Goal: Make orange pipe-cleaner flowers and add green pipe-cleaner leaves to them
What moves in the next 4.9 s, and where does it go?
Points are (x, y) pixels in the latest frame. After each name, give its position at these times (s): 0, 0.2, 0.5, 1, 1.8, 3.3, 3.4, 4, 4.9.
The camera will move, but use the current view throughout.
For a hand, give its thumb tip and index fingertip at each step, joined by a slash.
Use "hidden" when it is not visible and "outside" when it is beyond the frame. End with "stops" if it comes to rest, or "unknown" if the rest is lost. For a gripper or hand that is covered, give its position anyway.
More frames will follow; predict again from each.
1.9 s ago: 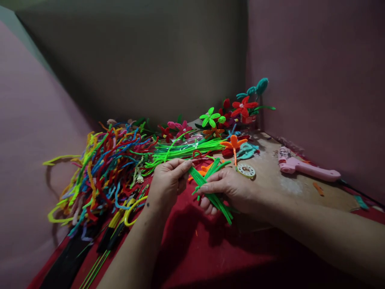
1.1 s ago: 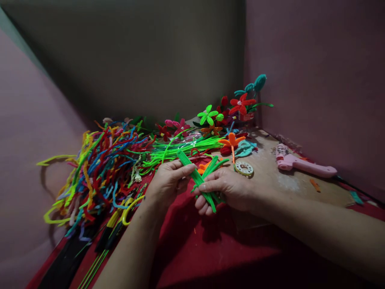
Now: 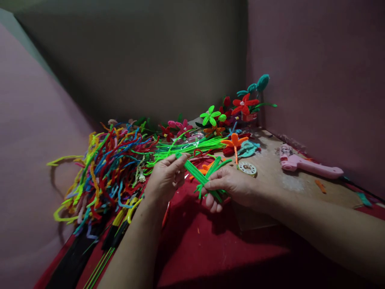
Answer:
green pipe-cleaner leaf: (200, 177) (199, 178) (198, 179) (199, 180) (198, 179) (214, 182) (211, 178) (206, 174) (211, 175)
left hand: (190, 159)/(191, 158) (183, 157)/(184, 158) (181, 158)/(179, 159) (182, 159)/(177, 166) (181, 158)/(176, 166) (211, 189)/(208, 195) (210, 184)/(206, 190) (210, 178)/(207, 183) (209, 180)/(209, 188)
right hand: (205, 189)/(205, 196) (204, 190)/(204, 199) (205, 192)/(205, 200) (206, 192)/(205, 199) (208, 191)/(207, 199) (219, 160)/(220, 171) (224, 151)/(224, 161) (215, 171)/(216, 173) (212, 174)/(215, 174)

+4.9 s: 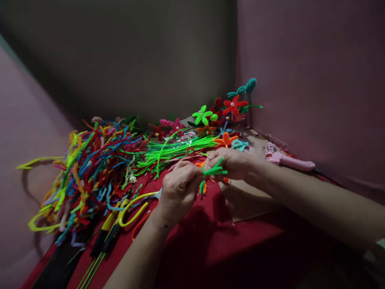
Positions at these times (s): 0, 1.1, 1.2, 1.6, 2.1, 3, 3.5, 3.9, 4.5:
green pipe-cleaner leaf: (206, 172) (209, 181) (212, 183) (212, 181) (209, 185) (183, 159) (183, 157) (185, 161) (194, 163)
left hand: (204, 177)/(204, 184) (206, 185)/(213, 192) (207, 186)/(215, 192) (210, 182)/(211, 191) (207, 183)/(209, 193) (198, 164)/(193, 178) (195, 165)/(194, 168) (203, 168)/(201, 173) (203, 167)/(204, 167)
right hand: (207, 171)/(209, 171) (216, 180)/(219, 181) (218, 182)/(224, 179) (218, 179)/(215, 180) (218, 189)/(223, 193) (199, 174)/(203, 179) (195, 173)/(203, 180) (201, 174)/(205, 181) (201, 179)/(205, 182)

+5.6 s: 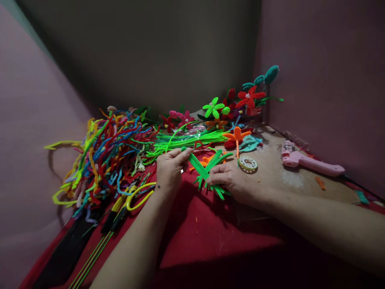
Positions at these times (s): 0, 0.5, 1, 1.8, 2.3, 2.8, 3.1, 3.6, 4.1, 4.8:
green pipe-cleaner leaf: (202, 170) (202, 171) (200, 171) (199, 160) (204, 166) (208, 173) (209, 175) (209, 176) (218, 157) (216, 160)
left hand: (193, 151)/(191, 161) (192, 152)/(188, 159) (188, 150)/(185, 157) (207, 162)/(203, 162) (209, 164)/(204, 167) (210, 165)/(206, 166) (211, 165)/(206, 168) (206, 159)/(204, 160) (217, 163)/(217, 166) (220, 173)/(216, 183)
right hand: (207, 183)/(218, 186) (210, 183)/(220, 186) (209, 182)/(220, 186) (209, 177)/(219, 182) (207, 173)/(212, 182) (207, 173)/(207, 177) (206, 174)/(205, 180) (206, 176)/(209, 183) (214, 158)/(213, 162) (216, 151)/(216, 155)

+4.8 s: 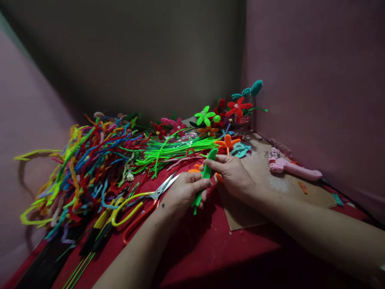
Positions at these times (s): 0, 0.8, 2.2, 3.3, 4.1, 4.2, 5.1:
green pipe-cleaner leaf: (208, 169) (211, 162) (219, 152) (202, 155) (217, 151) (217, 151) hidden
orange pipe-cleaner flower: (228, 144) (228, 144) (228, 144) (228, 145) (229, 124) (230, 122) (225, 124)
left hand: (212, 182)/(208, 192) (206, 173)/(208, 180) (208, 176)/(209, 182) (199, 171)/(199, 178) (210, 162)/(209, 163) (225, 164)/(222, 163) (218, 165)/(217, 171)
right hand: (207, 160)/(208, 164) (209, 157)/(209, 161) (207, 166)/(210, 170) (226, 159)/(229, 161) (229, 144)/(233, 147) (228, 144)/(231, 148) (219, 163)/(214, 162)

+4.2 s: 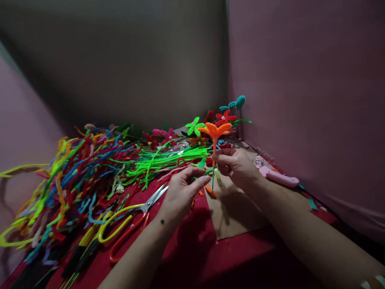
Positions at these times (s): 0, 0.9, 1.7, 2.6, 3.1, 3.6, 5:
green pipe-cleaner leaf: (202, 164) hidden (197, 173) (199, 149) (202, 150) (202, 151) (202, 160)
orange pipe-cleaner flower: (215, 136) (209, 139) (220, 137) (219, 141) (216, 143) (215, 144) (207, 140)
left hand: (209, 177)/(207, 175) (203, 178)/(202, 183) (185, 180)/(186, 181) (203, 171)/(200, 172) (205, 173)/(204, 174) (206, 173)/(206, 175) (201, 177)/(201, 178)
right hand: (212, 158)/(216, 160) (203, 176)/(198, 175) (208, 163)/(213, 169) (206, 167)/(207, 172) (206, 168)/(208, 175) (205, 167)/(207, 176) (204, 174)/(197, 173)

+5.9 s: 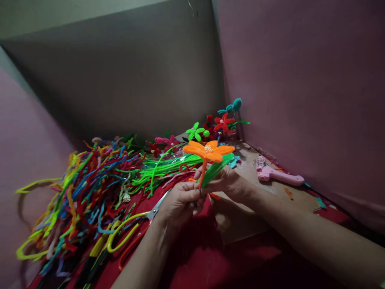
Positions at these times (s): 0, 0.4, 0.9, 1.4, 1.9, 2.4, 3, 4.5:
green pipe-cleaner leaf: (215, 169) (218, 162) (218, 162) (218, 163) (215, 163) (198, 161) (196, 152) (197, 152)
orange pipe-cleaner flower: (207, 156) (214, 146) (208, 145) (207, 145) (215, 147) (209, 145) (210, 145) (203, 140)
left hand: (203, 191)/(203, 196) (201, 184)/(202, 181) (202, 186)/(201, 190) (200, 189)/(200, 195) (201, 187)/(203, 194) (203, 188)/(203, 197) (203, 186)/(204, 183) (196, 181)/(199, 190)
right hand: (203, 189)/(204, 196) (203, 176)/(201, 178) (202, 184)/(197, 183) (201, 186)/(199, 184) (200, 183)/(199, 182) (202, 185)/(200, 184) (200, 178)/(199, 178) (194, 178)/(193, 179)

